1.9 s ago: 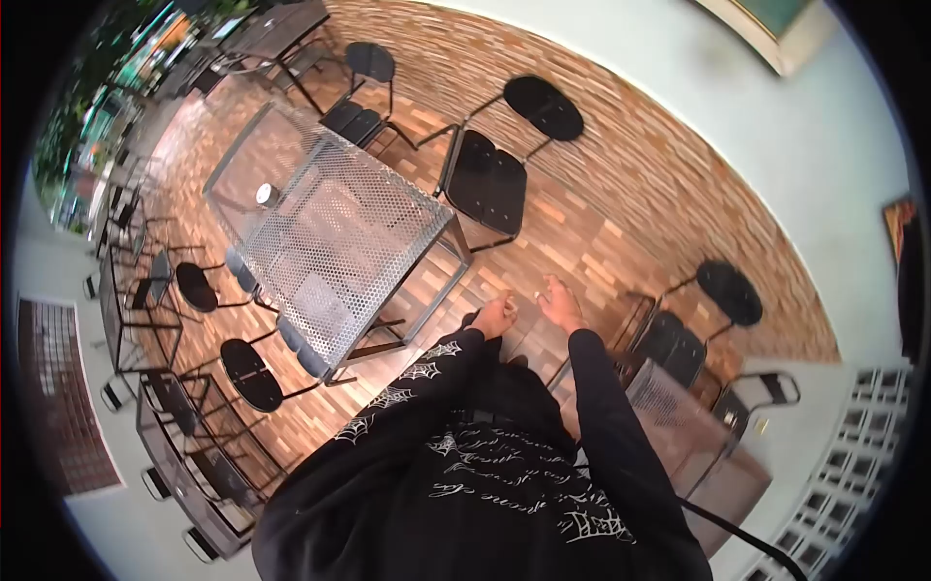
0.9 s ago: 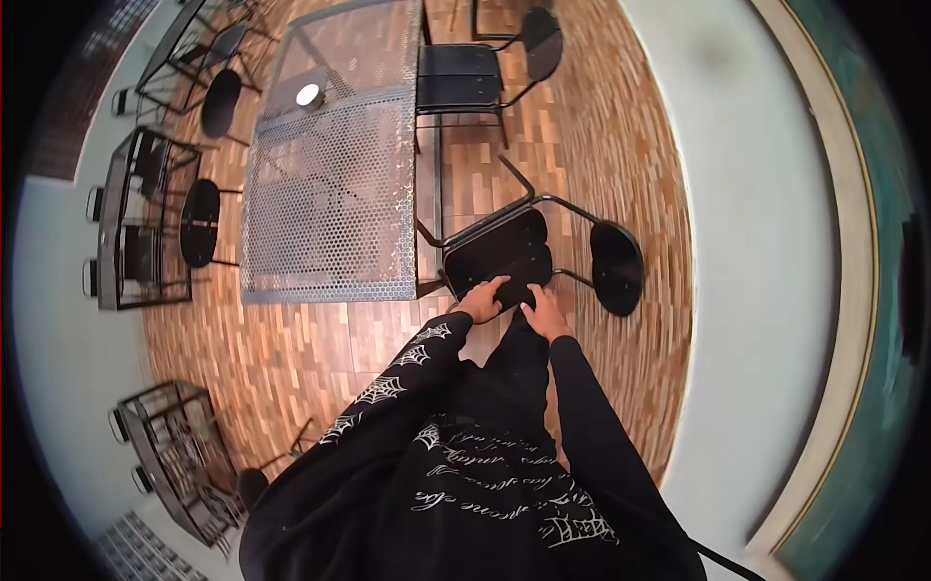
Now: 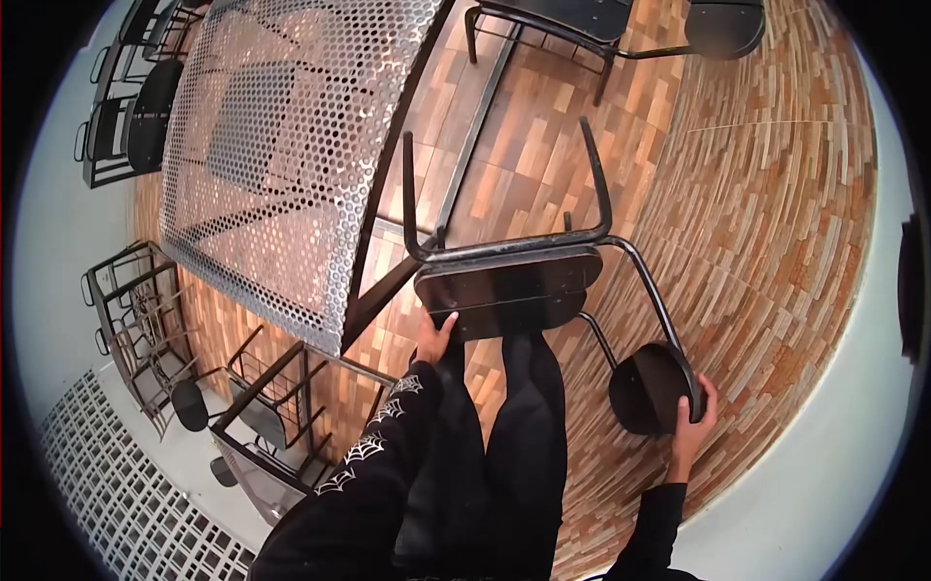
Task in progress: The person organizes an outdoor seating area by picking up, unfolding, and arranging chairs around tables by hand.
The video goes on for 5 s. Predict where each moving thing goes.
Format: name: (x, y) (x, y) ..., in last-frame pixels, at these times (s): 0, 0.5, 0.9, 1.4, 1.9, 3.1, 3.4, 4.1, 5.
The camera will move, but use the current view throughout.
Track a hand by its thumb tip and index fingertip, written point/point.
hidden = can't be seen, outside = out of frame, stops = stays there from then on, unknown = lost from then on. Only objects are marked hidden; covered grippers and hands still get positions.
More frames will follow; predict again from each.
black chair with oval backrest: (512, 290) (527, 270) (529, 238) (512, 206) (500, 206) (524, 215) stops
left hand: (453, 313)/(429, 300) (448, 290)/(426, 279) (450, 243)/(423, 231) (435, 209)/(405, 191) (429, 216)/(400, 198) (363, 468)/(365, 459) (382, 483)/(386, 477) (207, 456)/(206, 442) unknown
right hand: (685, 394)/(702, 377) (676, 399)/(685, 394) (707, 357)/(711, 355) (703, 288)/(705, 291) (693, 253)/(708, 256) (650, 350)/(680, 316) (383, 396)/(386, 347) (145, 344)/(143, 298) (117, 203)/(129, 184)

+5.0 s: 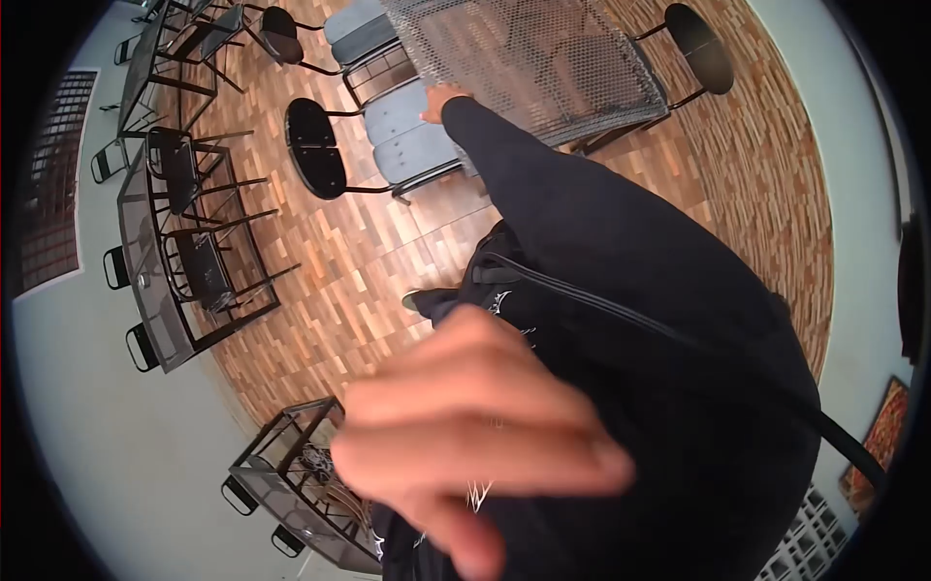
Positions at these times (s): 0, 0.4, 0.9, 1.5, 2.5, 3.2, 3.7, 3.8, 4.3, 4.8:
left hand: (503, 559)/(551, 437) (181, 528)/(181, 514) (180, 165)/(180, 160) (189, 239)/(192, 244) outside outside outside outside unknown
right hand: (423, 112)/(434, 93) (338, 150)/(352, 126) (270, 90)/(283, 80) (243, 25)/(264, 16) outside outside unknown

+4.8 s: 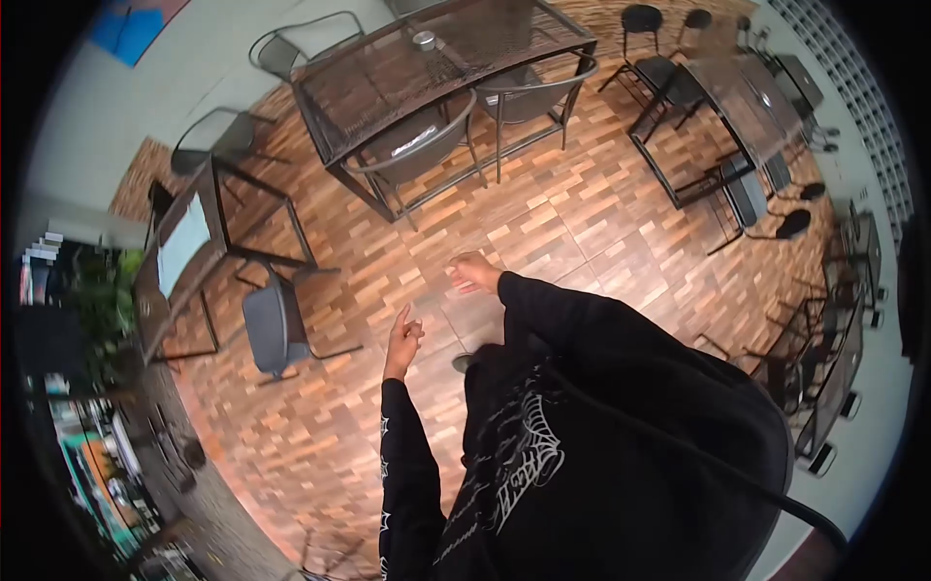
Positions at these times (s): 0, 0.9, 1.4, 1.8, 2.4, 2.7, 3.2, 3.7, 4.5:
left hand: (420, 322)/(409, 306) (434, 296)/(439, 290) (447, 385)/(459, 371) (503, 399)/(511, 384) (574, 411)/(577, 402) (618, 384)/(623, 377) (682, 324)/(681, 320) (734, 335)/(726, 334) (783, 317)/(778, 320)
right hand: (450, 262)/(447, 265) (430, 286)/(439, 290) (460, 370)/(468, 375) (529, 406)/(517, 404) (593, 410)/(586, 410) (645, 393)/(640, 393) (712, 339)/(709, 340) (721, 334)/(720, 332) (788, 314)/(777, 316)

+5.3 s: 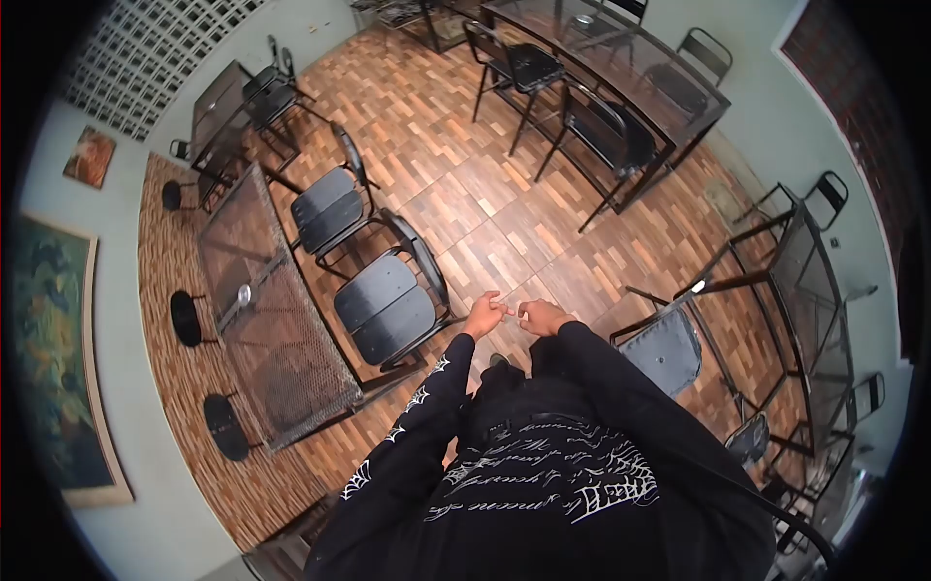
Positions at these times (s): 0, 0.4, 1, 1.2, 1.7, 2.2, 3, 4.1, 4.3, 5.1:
left hand: (503, 304)/(501, 292) (553, 242)/(556, 240) (619, 183)/(625, 185) (644, 169)/(648, 172) (680, 179)/(683, 182) (739, 191)/(741, 195) (780, 165)/(778, 169) (835, 174)/(843, 180) (848, 183)/(856, 186) (842, 192)/(841, 186)
right hand: (522, 325)/(524, 316) (574, 247)/(577, 246) (624, 188)/(623, 190) (647, 176)/(646, 179) (682, 186)/(681, 189) (736, 200)/(733, 202) (781, 182)/(782, 186) (812, 201)/(807, 207) (806, 206)/(799, 210) (796, 201)/(791, 203)

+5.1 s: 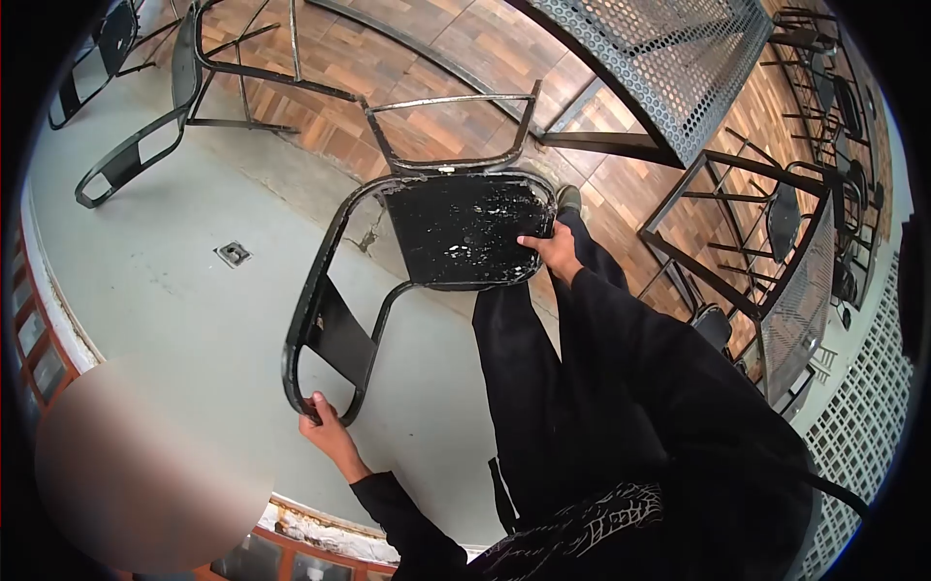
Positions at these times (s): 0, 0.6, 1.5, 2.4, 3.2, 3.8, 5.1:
black folding chair with chipped paint: (465, 232) (446, 200) (418, 185) (465, 123) (465, 121) (468, 122) (487, 114)
left hand: (314, 393)/(326, 407) (296, 398)/(313, 419) (287, 414)/(306, 433) (307, 239)/(319, 270) (341, 280)/(369, 297) (365, 285)/(384, 312) (370, 281)/(386, 303)
right hand: (523, 238)/(532, 228) (496, 165)/(508, 148) (470, 135)/(476, 125) (516, 75)/(518, 63) (510, 178)/(510, 180) (518, 179)/(517, 183) (516, 177)/(520, 180)

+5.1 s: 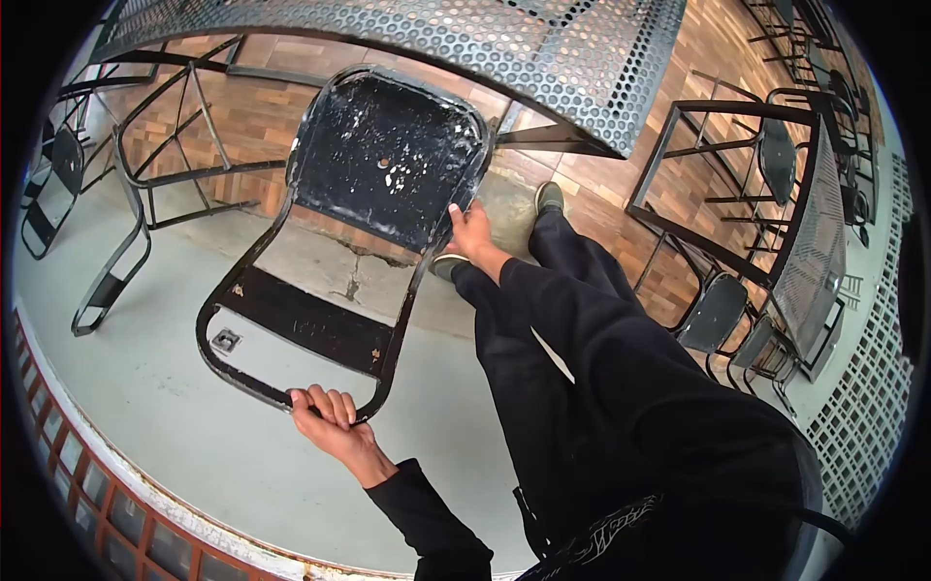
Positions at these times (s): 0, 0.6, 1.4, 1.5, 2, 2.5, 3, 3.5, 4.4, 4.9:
left hand: (294, 392)/(312, 409) (293, 396)/(316, 412) (565, 341)/(548, 314) (637, 247)/(613, 233) (798, 57)/(786, 23) outside unknown
right hand: (451, 208)/(460, 207) (453, 207)/(462, 209) (754, 188)/(739, 181) (785, 166)/(772, 156) (827, 76)/(815, 67) unknown

